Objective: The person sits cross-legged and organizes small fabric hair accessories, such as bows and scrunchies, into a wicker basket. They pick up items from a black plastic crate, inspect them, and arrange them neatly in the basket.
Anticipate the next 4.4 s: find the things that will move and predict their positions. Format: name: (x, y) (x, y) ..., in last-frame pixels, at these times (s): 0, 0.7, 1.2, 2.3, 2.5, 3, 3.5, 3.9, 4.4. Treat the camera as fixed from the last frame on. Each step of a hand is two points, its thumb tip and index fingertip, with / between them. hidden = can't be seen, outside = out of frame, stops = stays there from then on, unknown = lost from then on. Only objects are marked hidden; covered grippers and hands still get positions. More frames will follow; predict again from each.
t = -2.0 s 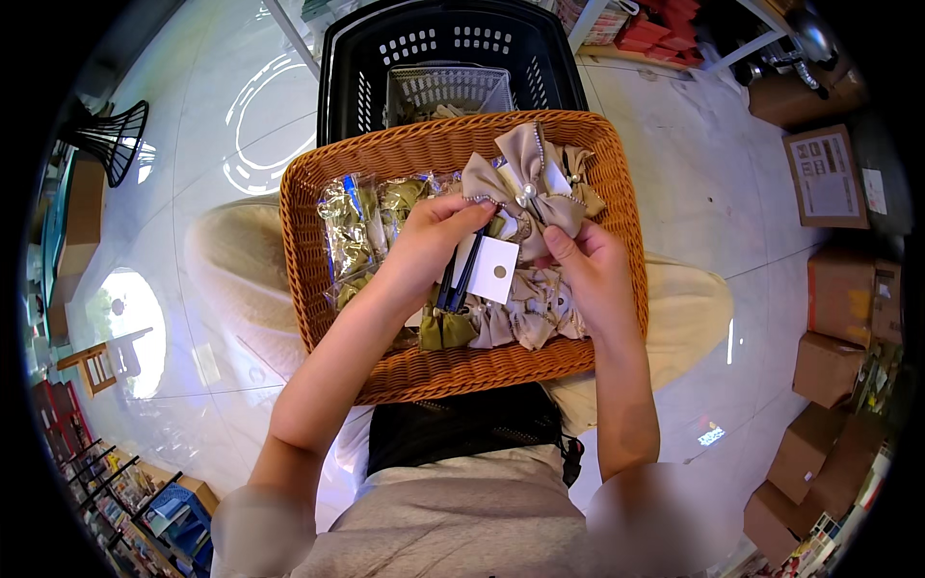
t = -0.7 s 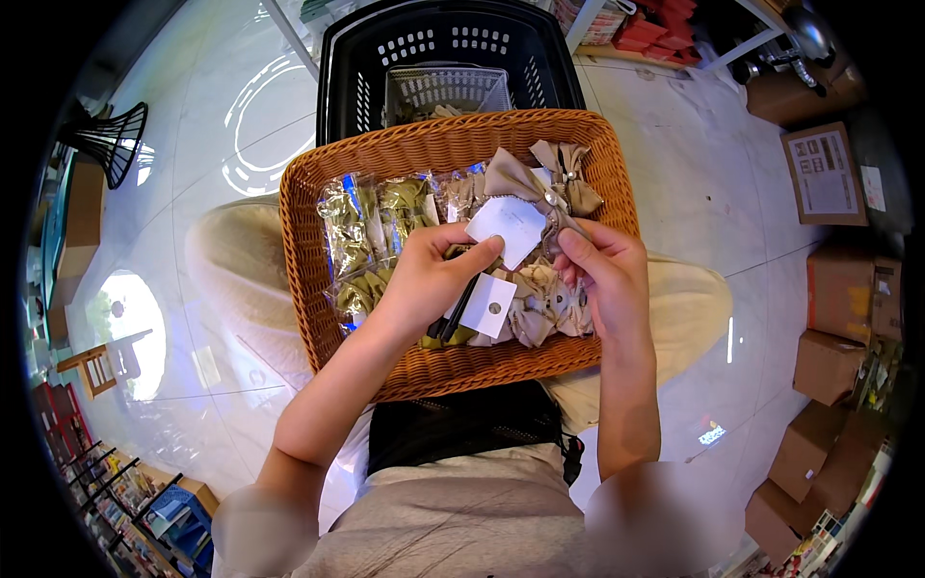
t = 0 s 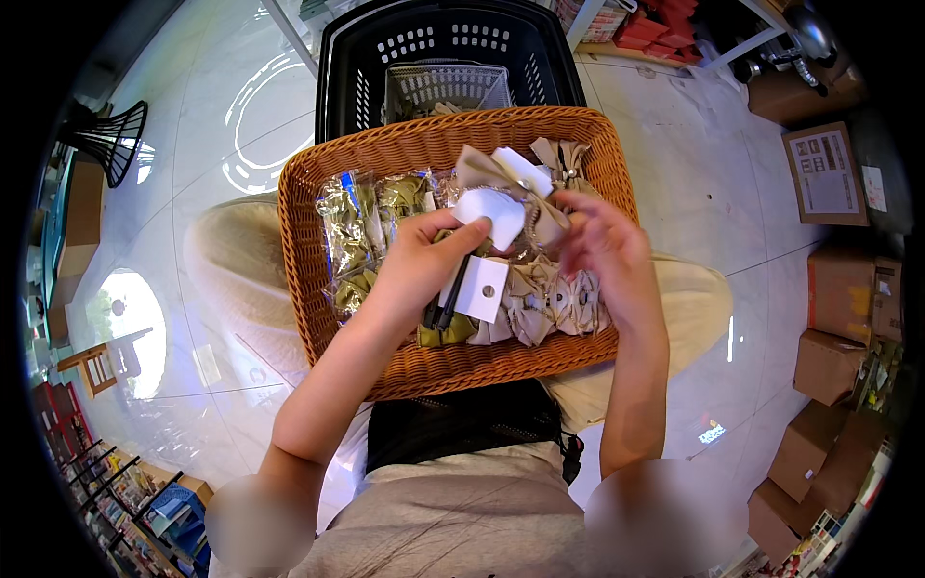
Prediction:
bunch of taupe bows on white cards: (491, 228) (470, 208) (476, 192) (517, 236) (516, 237) (519, 227) (509, 246) (507, 263) (517, 178)
taupe bow with pearl: (545, 217) (616, 207) (600, 245) (526, 229) (522, 229) (527, 223) (521, 249) (513, 255) (518, 167)
left hand: (484, 222)/(493, 236) (457, 203)/(470, 217) (461, 188)/(487, 193) (502, 240)/(498, 263) (503, 241)/(502, 259) (503, 235)/(507, 253) (506, 260)/(500, 276) (510, 265)/(507, 258) (512, 176)/(481, 159)
right hand: (579, 216)/(560, 220) (596, 222)/(600, 216) (569, 267)/(582, 245) (536, 272)/(534, 250) (539, 259)/(533, 247) (554, 240)/(546, 225) (569, 223)/(548, 208) (528, 264)/(530, 241) (532, 180)/(553, 166)

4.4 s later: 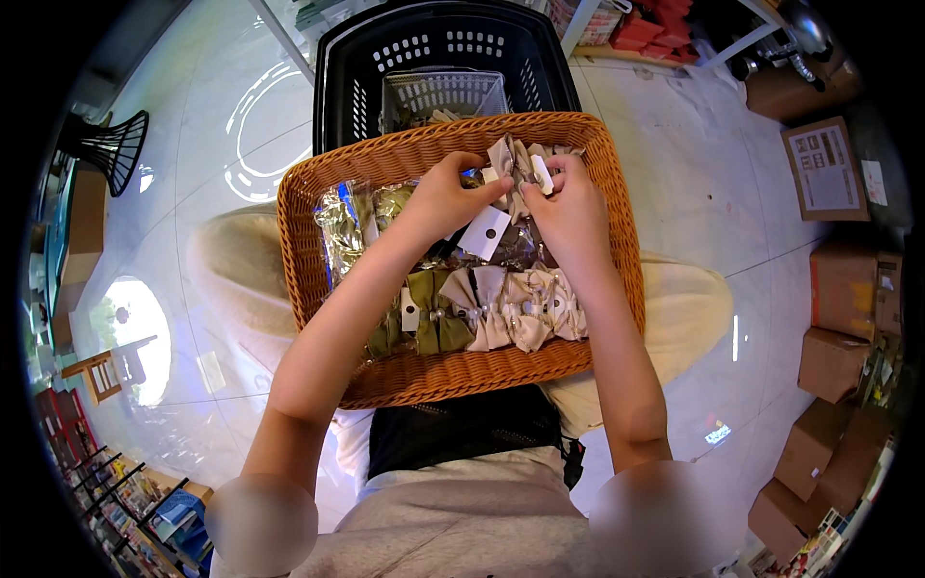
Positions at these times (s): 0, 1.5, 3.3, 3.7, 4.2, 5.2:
olive green bow on white card: hidden (336, 232) (339, 210) (401, 193) (341, 198) (406, 329)
left hand: (506, 183)/(476, 167) (348, 286)/(354, 257) (338, 231)/(317, 184) (382, 200)/(403, 172) (325, 217)/(325, 174) (389, 355)/(364, 306)
right hand: (527, 186)/(547, 171) (438, 282)/(426, 253) (618, 254)/(626, 241) stops

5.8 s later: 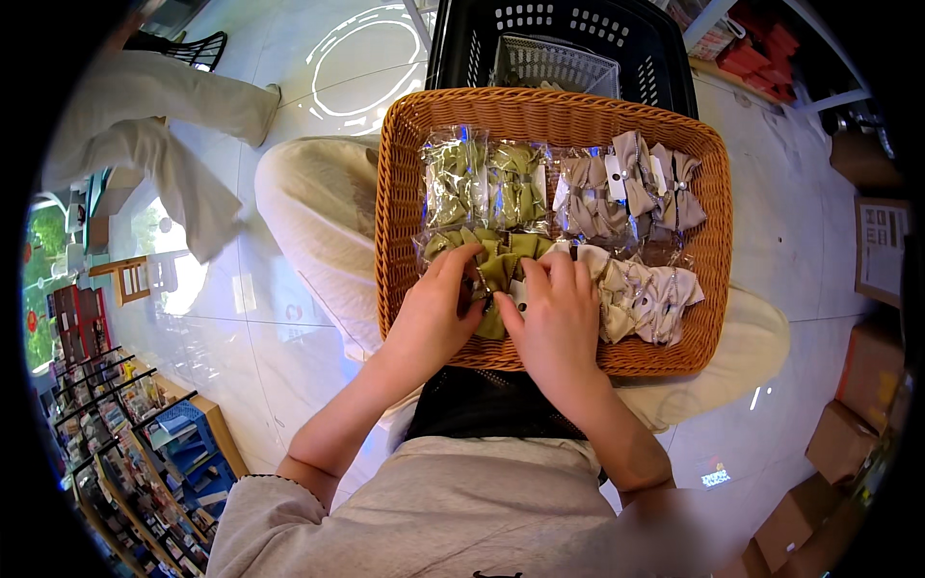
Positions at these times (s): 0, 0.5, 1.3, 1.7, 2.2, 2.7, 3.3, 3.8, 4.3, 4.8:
olive green bow on white card: (500, 275) (530, 267) (547, 246) (554, 257) (561, 270) (564, 266) (556, 274) (556, 263) (490, 294) (475, 275)
olive green bow on white card: (532, 264) (524, 276) (517, 251) (525, 257) (526, 268) (527, 260) (524, 270) (522, 258) (528, 271) (522, 278)
left hand: (482, 306)/(479, 252) (518, 291)/(503, 271) (530, 257)/(507, 254) (535, 274)/(519, 269) (533, 285)/(529, 265) (526, 255)/(526, 219) (541, 262)/(538, 210) (519, 286)/(518, 261) (472, 296)/(457, 269) (457, 278)/(443, 253)
right hand: (509, 300)/(529, 271) (541, 269)/(556, 238) (560, 268)/(552, 253) (556, 275)/(556, 255) (566, 294)/(564, 270) (571, 283)/(566, 264) (564, 287)/(560, 256) (566, 274)/(556, 262) (500, 310)/(527, 320) (528, 309)/(540, 317)

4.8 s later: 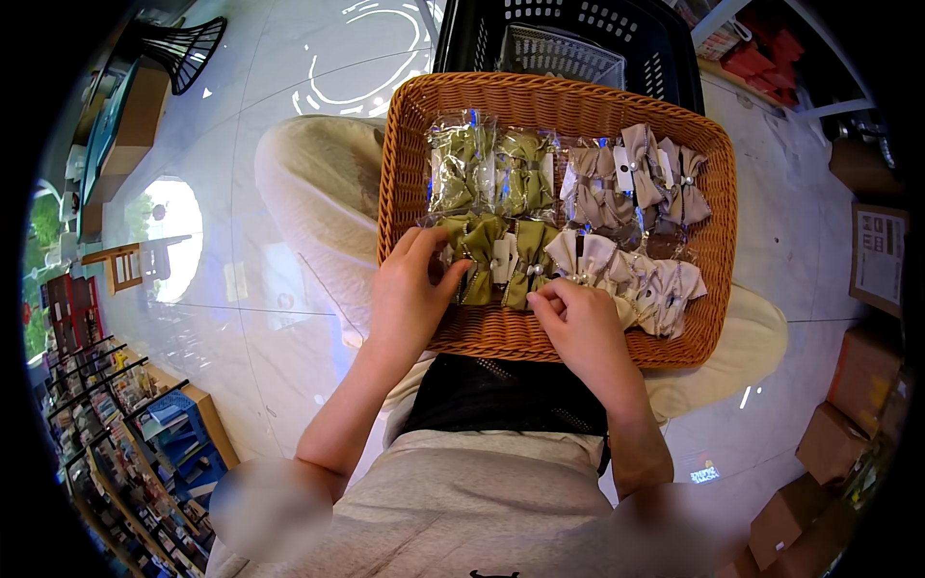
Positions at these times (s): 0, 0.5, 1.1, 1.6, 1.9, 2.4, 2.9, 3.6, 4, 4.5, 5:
orange wicker basket: (556, 220) (556, 220) (558, 217) (720, 192) (719, 231) (681, 224) (602, 222) (574, 218) stops
olive green bow on white card: (481, 262) (489, 267) (523, 230) stops
olive green bow on white card: (528, 266) (528, 265) (678, 191) stops
bunch of cream bows on cards: hidden hidden hidden (543, 168) (559, 193) (486, 140) (285, 44) (516, 288) (448, 207) (460, 230) (521, 275)
pale pink bow with pearl: hidden hidden hidden hidden hidden hidden (361, 36) (599, 293) (604, 282) (579, 279) (587, 280)
left hand: (460, 265)/(447, 239) (477, 280)/(463, 256) (404, 253)/(385, 194) (539, 27)/(550, 37) (547, 180)/(546, 170) (531, 170)/(536, 157) (345, 56)/(325, 51) (567, 304)/(572, 273) (506, 225)/(505, 188) (510, 245)/(515, 209) (542, 298)/(549, 278)
right hand: (533, 298)/(544, 306) (526, 294)/(540, 271) (712, 273)/(714, 261) (764, 352)/(756, 332) (738, 382)/(732, 365) (729, 370)/(725, 353) (719, 356)/(717, 337) (651, 338)/(680, 289) (631, 284)/(631, 269) (611, 279)/(625, 267) (603, 306)/(613, 301)

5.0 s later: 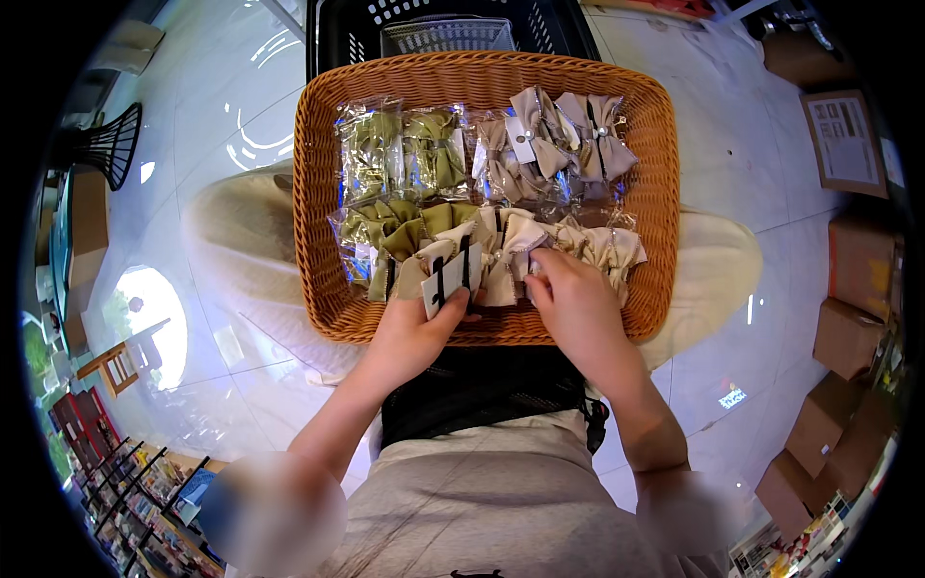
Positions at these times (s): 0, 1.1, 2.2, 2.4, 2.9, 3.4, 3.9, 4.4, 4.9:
orange wicker basket: (486, 199) (486, 199) (486, 199) (486, 199) (486, 199) (486, 199) (488, 194) (679, 145) (667, 171)
bunch of taupe bows on white cards: (536, 133) (536, 133) (568, 127) (570, 126) (551, 131) (551, 126) (700, 151) stops
taupe bow with pearl: (536, 136) (536, 136) (554, 127) (556, 128) (544, 135) (551, 131) (567, 140) stops
bunch of cream bows on cards: (448, 272) (501, 250) (489, 271) stops
pale pink bow with pearl: (513, 257) (531, 263) stops
bunch of ivory bows: (607, 256) (618, 213) (710, 220) stops
bunch of brown bows on white cards: hidden hidden hidden hidden hidden hidden hidden (433, 164) (454, 185)
left hand: (463, 292)/(466, 270) (503, 295)/(519, 241) (549, 157)/(553, 110) (553, 160)/(556, 115) (499, 199)/(503, 138) (482, 176)/(502, 124) (312, 167)/(297, 130) (465, 36)/(472, 44) (439, 215)/(450, 169)
right hand: (533, 279)/(542, 271) (636, 222)/(648, 191) (597, 153)/(604, 116) (592, 149)/(603, 116) (547, 164)/(551, 118) (554, 173)/(569, 112) (653, 240)/(645, 231) (728, 319)/(718, 292) (719, 320)/(708, 299)

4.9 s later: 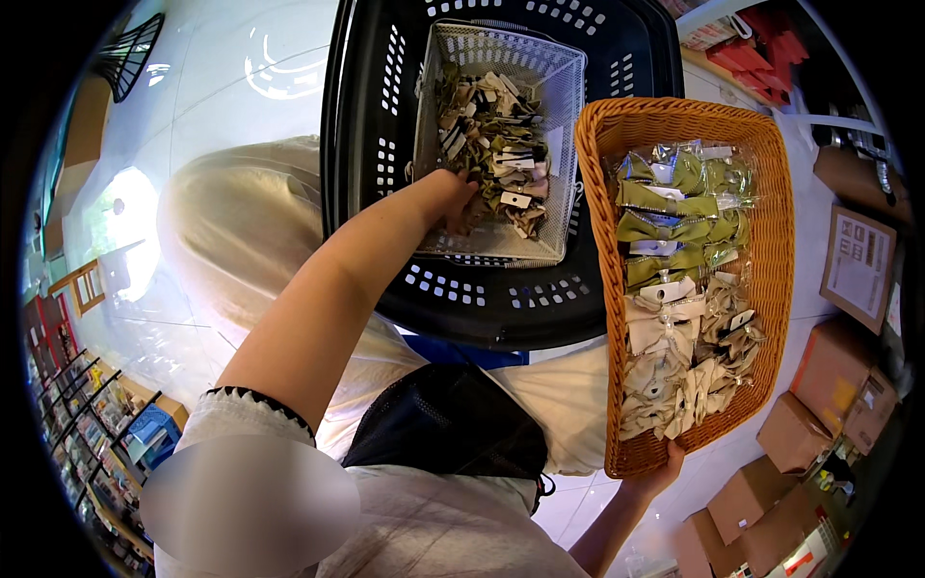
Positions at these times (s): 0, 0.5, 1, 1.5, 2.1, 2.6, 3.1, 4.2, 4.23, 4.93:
orange wicker basket: (688, 280) (677, 278) (667, 272) (651, 267) (503, 264) (487, 304) stops
bunch of brown bows on white cards: (470, 214) (463, 220) (452, 213) (414, 179) (254, 468) (468, 498) (231, 382) (393, 497) stops
green bows in clear plastic bags: hidden hidden hidden (445, 140) (320, 210) (610, 319) (413, 285) (540, 246) (541, 258) (497, 292)
left hand: (445, 239)/(470, 187) (451, 245)/(465, 191) (457, 228)/(464, 193) (398, 152)/(392, 131) (257, 376)/(265, 302) (443, 417)/(452, 365) (226, 323)/(246, 303) (410, 365)/(388, 329) (404, 361)/(379, 321) (484, 379)/(473, 334)
right hand: (675, 444)/(674, 414) (670, 442)/(667, 417) (668, 436)/(668, 409) (664, 432)/(672, 403) (654, 353)/(654, 323) (602, 357)/(603, 313) (468, 302)/(418, 295) (532, 301)/(537, 258) (532, 317)/(537, 269) (492, 356)/(508, 330)

